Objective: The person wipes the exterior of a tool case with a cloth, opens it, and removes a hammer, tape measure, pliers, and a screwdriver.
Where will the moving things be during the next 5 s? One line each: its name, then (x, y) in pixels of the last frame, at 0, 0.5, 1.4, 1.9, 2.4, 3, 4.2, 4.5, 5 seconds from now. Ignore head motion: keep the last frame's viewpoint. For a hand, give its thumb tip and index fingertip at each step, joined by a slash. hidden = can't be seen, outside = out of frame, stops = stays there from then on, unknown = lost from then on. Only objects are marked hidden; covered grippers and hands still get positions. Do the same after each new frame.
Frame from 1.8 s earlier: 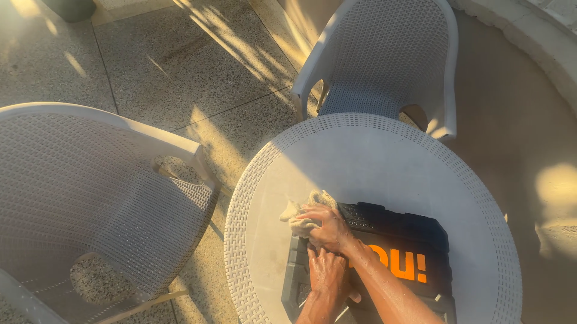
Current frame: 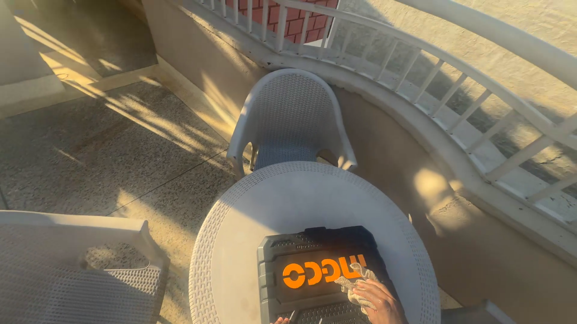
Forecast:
beige cleaning cloth: (359, 285) (355, 295) (347, 316) (386, 272) (386, 307) (378, 235) (367, 227) (312, 228) (353, 275)

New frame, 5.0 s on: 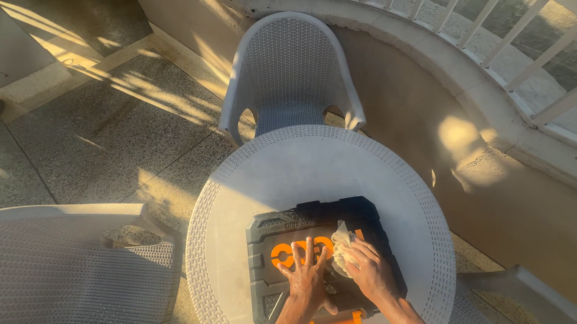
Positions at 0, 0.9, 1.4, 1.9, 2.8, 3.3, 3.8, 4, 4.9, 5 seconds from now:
beige cleaning cloth: (343, 249) (309, 201) (250, 216) (324, 229) (314, 293) (342, 276) (277, 287) (311, 295) (307, 311) (309, 310)
left hand: (331, 314)/(322, 249) (287, 304)/(268, 244) (283, 311)/(267, 246) (279, 304)/(263, 234) (265, 306)/(263, 243) (271, 305)/(255, 288) (266, 307)/(254, 300) (267, 309)/(253, 301) (256, 317)/(241, 307) (256, 317)/(240, 302)
right hand: (347, 260)/(346, 246) (301, 194)/(304, 193) (245, 227)/(247, 203) (316, 248)/(317, 228) (305, 311)/(305, 295) (331, 275)/(339, 265) (260, 305)/(259, 291) (310, 299)/(312, 285) outside/(282, 304) outside/(293, 302)

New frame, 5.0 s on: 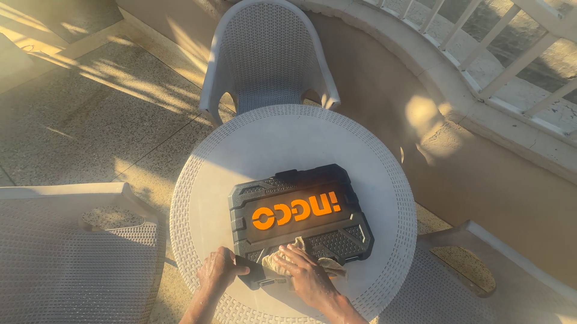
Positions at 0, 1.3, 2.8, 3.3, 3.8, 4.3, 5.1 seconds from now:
beige cleaning cloth: (296, 260) (336, 226) (320, 229) (309, 237) (309, 237) (309, 237) (309, 231)
left hand: (247, 272)/(232, 261) (272, 262)/(268, 230) (271, 270)/(266, 229) (269, 272)/(265, 230) (268, 265)/(264, 223) (272, 265)/(265, 223) (273, 271)/(263, 235)
right hand: (299, 273)/(281, 255) (330, 228)/(329, 223) (302, 245)/(320, 235) (394, 222)/(406, 124) unknown

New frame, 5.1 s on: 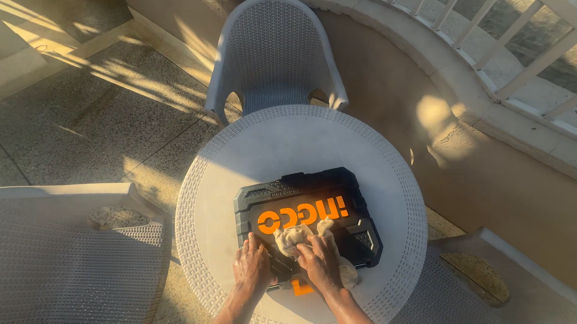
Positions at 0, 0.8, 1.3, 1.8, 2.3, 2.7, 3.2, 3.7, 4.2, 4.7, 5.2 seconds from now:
beige cleaning cloth: (308, 243) (299, 235) (262, 242) (261, 243) (290, 242) (353, 237) (327, 233) (367, 234) (345, 222) (391, 293) (394, 287)
left hand: (270, 285)/(260, 246) (270, 285)/(246, 268) (272, 283)/(247, 264) (277, 284)/(254, 274) (274, 285)/(231, 264) (273, 284)/(229, 244) (280, 292)/(287, 232) (282, 262)/(291, 234) (280, 293)/(288, 229) (280, 300)/(270, 246) (258, 289)/(236, 291)
right hand: (299, 256)/(299, 245) (287, 243)/(289, 239) (240, 255)/(237, 252) (243, 254)/(239, 249) (294, 254)/(284, 247) (359, 230)/(354, 225) (329, 244)/(330, 239) (367, 214)/(373, 211) (339, 233)/(337, 223) (386, 282)/(393, 273) (362, 271)/(362, 270)

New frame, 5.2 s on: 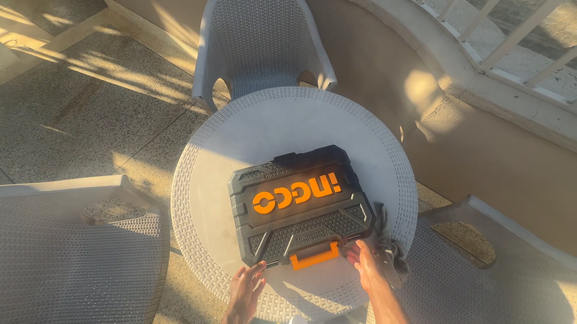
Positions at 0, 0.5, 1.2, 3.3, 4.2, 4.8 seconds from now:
left hand: (263, 265)/(241, 271) (258, 265)/(258, 266) (281, 272)/(279, 268) (282, 263)/(279, 266) (278, 267)/(278, 263) (276, 273)/(278, 271)
right hand: (359, 242)/(360, 242) (361, 243)/(354, 244) (366, 249)/(362, 243) outside (355, 241)/(350, 239) (368, 238)/(363, 238)

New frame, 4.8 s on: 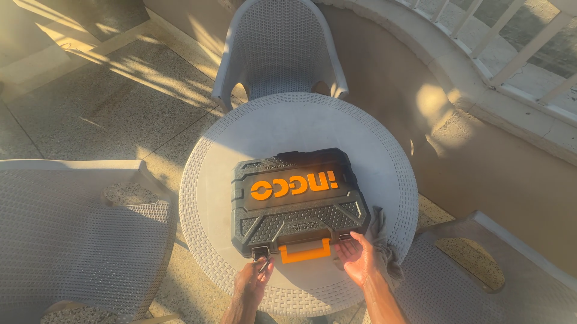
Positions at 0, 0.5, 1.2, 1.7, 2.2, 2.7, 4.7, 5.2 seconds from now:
black and orange INGCO tool case: (298, 201) (295, 214) (282, 215) (285, 212) (285, 212) (285, 212) (283, 230) (279, 213)
left hand: (260, 261)/(262, 259) (245, 269)/(251, 268) (230, 267)/(222, 261) (230, 264)/(234, 269) (230, 260)/(223, 252) (229, 244)/(230, 245) (227, 245)/(224, 236) (228, 222)/(224, 220)
right hand: (352, 236)/(349, 237) (338, 270)/(337, 272) (319, 276)/(319, 278) (323, 271)/(319, 273) (320, 275)/(330, 272) (311, 290)/(315, 283) (307, 285)/(341, 255) (306, 268)/(350, 260)

